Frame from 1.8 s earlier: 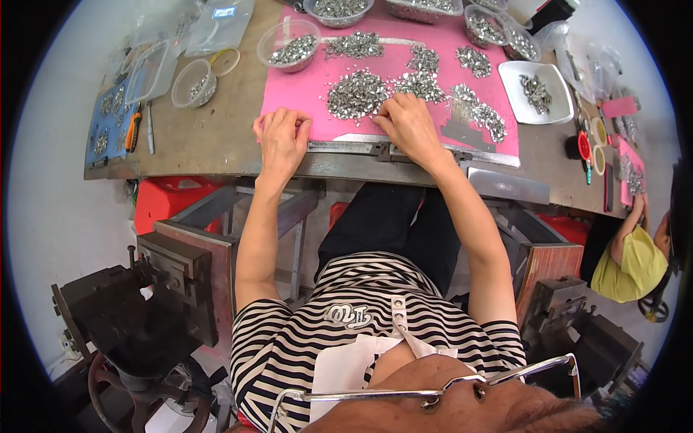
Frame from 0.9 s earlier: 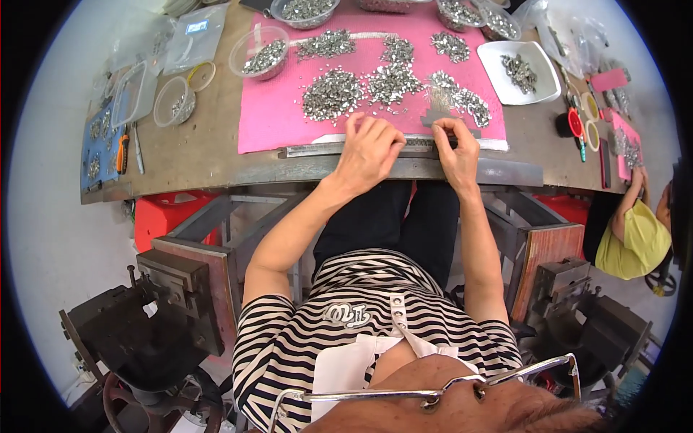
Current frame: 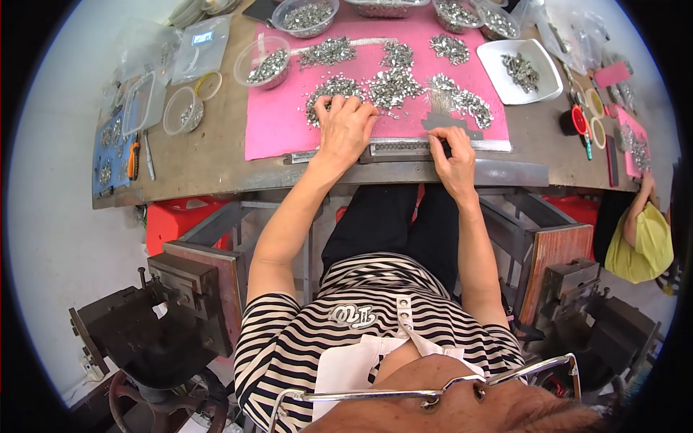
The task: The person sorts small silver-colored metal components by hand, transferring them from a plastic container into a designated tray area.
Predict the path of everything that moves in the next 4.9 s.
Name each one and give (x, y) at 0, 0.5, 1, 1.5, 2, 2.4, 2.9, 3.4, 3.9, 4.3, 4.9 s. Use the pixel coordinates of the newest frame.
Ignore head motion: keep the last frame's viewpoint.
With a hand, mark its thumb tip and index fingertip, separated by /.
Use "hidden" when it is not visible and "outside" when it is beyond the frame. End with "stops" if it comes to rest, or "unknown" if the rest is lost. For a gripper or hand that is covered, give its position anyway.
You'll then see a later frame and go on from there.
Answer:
left hand: (375, 117)/(372, 115) (409, 150)/(408, 145) (403, 149)/(403, 142) (407, 148)/(400, 136) (380, 153)/(368, 134) (373, 165)/(362, 155) (373, 168)/(364, 159) (377, 155)/(373, 138) (381, 123)/(381, 114) (382, 115)/(379, 112) (377, 118)/(374, 115)
right hand: (431, 138)/(433, 135) (430, 138)/(432, 135) (427, 139)/(430, 135) (421, 145)/(426, 136) (438, 147)/(443, 137) (432, 167)/(444, 152) (434, 168)/(445, 154) (437, 153)/(441, 137) (423, 106)/(419, 91) (420, 126)/(410, 113) (420, 111)/(419, 106)

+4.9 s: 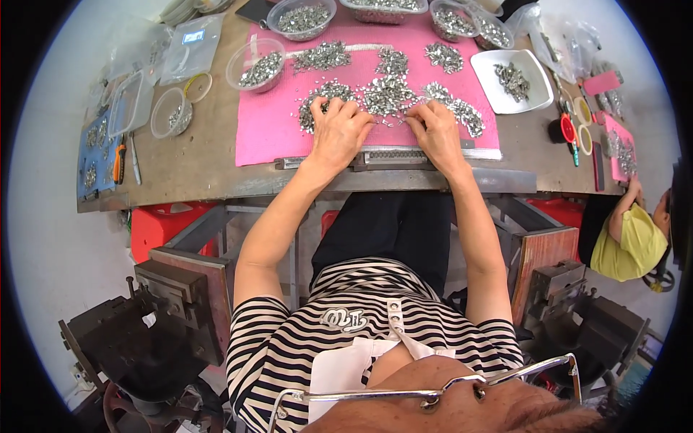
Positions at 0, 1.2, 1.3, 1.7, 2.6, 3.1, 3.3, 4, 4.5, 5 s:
left hand: (370, 124)/(367, 121) (389, 159)/(387, 151) (390, 158)/(388, 150) (392, 156)/(391, 148) (393, 119)/(394, 115) (394, 120)/(395, 115) (395, 120)/(395, 115) (400, 155)/(400, 149) (398, 144)/(406, 127) (401, 133)/(404, 107)
right hand: (412, 118)/(412, 113) (406, 119)/(406, 116) (406, 121)/(406, 117) (408, 122)/(407, 118) (406, 157)/(408, 150) (416, 116)/(420, 116) (418, 140)/(420, 138) (413, 113)/(412, 108) (417, 146)/(422, 143) (423, 129)/(417, 116)

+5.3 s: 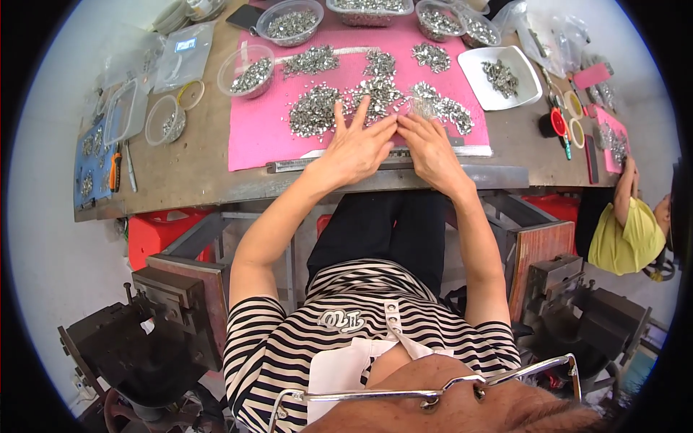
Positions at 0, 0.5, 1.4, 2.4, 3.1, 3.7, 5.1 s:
left hand: (387, 147)/(390, 122) (384, 131)/(382, 123) (402, 155)/(399, 150) (373, 129)/(370, 129) (370, 149)/(368, 143) (383, 134)/(381, 128) (361, 154)/(358, 148)
right hand: (413, 142)/(402, 124) (404, 126)/(400, 120) (418, 148)/(418, 146) (397, 110)/(399, 107) (385, 157)/(381, 143) (398, 125)/(405, 123) (374, 149)/(377, 145)

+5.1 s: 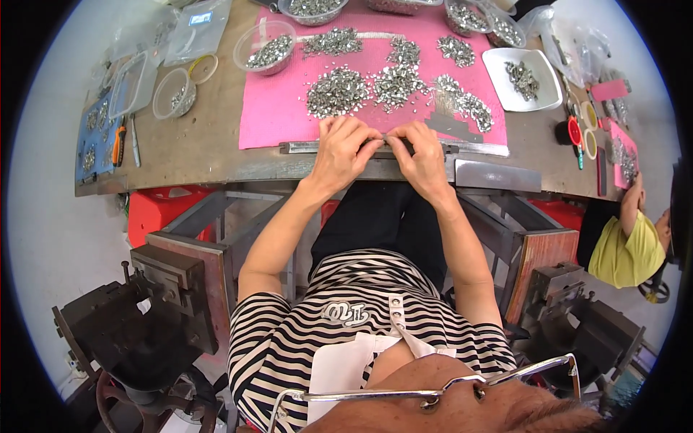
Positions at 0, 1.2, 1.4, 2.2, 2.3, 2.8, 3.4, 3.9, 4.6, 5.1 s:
long slotted metal jig: (370, 148) (377, 146) (378, 148) (369, 148) (367, 148) (366, 148) (415, 150) (407, 159) (400, 152) (400, 152)
left hand: (378, 142)/(376, 135) (389, 142)/(379, 124) (386, 145)/(376, 126) (315, 161)/(304, 141) (314, 161)/(302, 140) (307, 155)/(299, 139) (416, 165)/(425, 144) (410, 167)/(418, 150) (381, 49)/(383, 47) (386, 46)/(383, 42)
right hand: (392, 138)/(395, 135) (439, 146)/(442, 140) (427, 145)/(435, 138) (422, 150)/(427, 141) (425, 151)/(428, 140) (426, 149)/(427, 141) (453, 146)/(462, 132) (442, 176)/(443, 171) (457, 69)/(460, 70) (457, 70)/(461, 70)

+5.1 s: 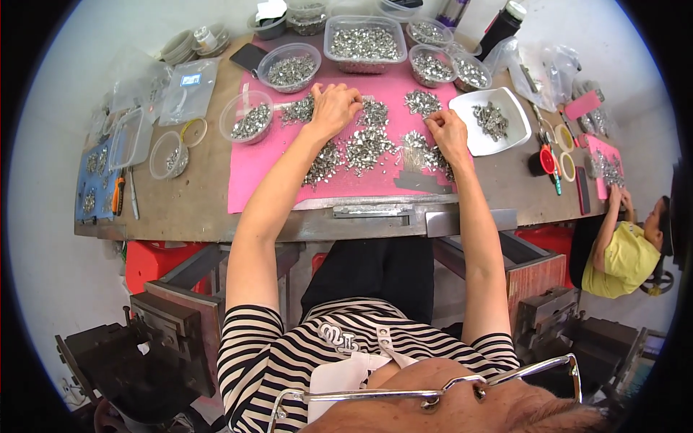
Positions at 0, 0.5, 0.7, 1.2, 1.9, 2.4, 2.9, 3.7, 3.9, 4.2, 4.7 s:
left hand: (359, 105)/(357, 101) (360, 101)/(358, 96) (360, 104)/(356, 100) (361, 98)/(358, 92) (361, 100)/(358, 99) (384, 188)/(385, 184) (384, 188)/(384, 183) (390, 209)/(392, 204) (390, 215)/(393, 203) (360, 125)/(358, 120) (361, 114)/(357, 112)
right hand: (428, 120)/(432, 120) (432, 126)/(434, 122) (414, 183)/(416, 180) (406, 210)/(408, 206) (410, 212)/(408, 207) (406, 206)/(405, 201) (406, 204)/(405, 200) (408, 203)/(407, 198) (412, 191)/(412, 187) (393, 121)/(394, 117) (393, 118)/(395, 117)

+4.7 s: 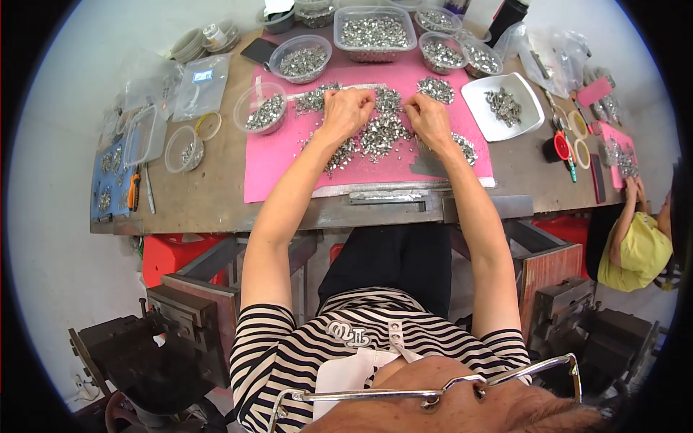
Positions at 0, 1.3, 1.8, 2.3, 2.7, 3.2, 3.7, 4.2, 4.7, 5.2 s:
left hand: (373, 104)/(369, 102) (390, 166)/(389, 162) (392, 166)/(390, 163) (397, 186)/(397, 183) (401, 193)/(401, 189) (402, 205)/(404, 194) (414, 160)/(437, 129) (413, 161)/(419, 155) (419, 162)/(420, 157) (396, 170)/(399, 163)
right hand: (406, 107)/(408, 105) (414, 171)/(416, 170) (413, 190)/(415, 190) (412, 195)/(413, 191) (425, 192)/(425, 184) (427, 192)/(428, 180) (438, 172)/(438, 142) (450, 177)/(448, 165) (445, 177)/(443, 169) (432, 162)/(435, 161)

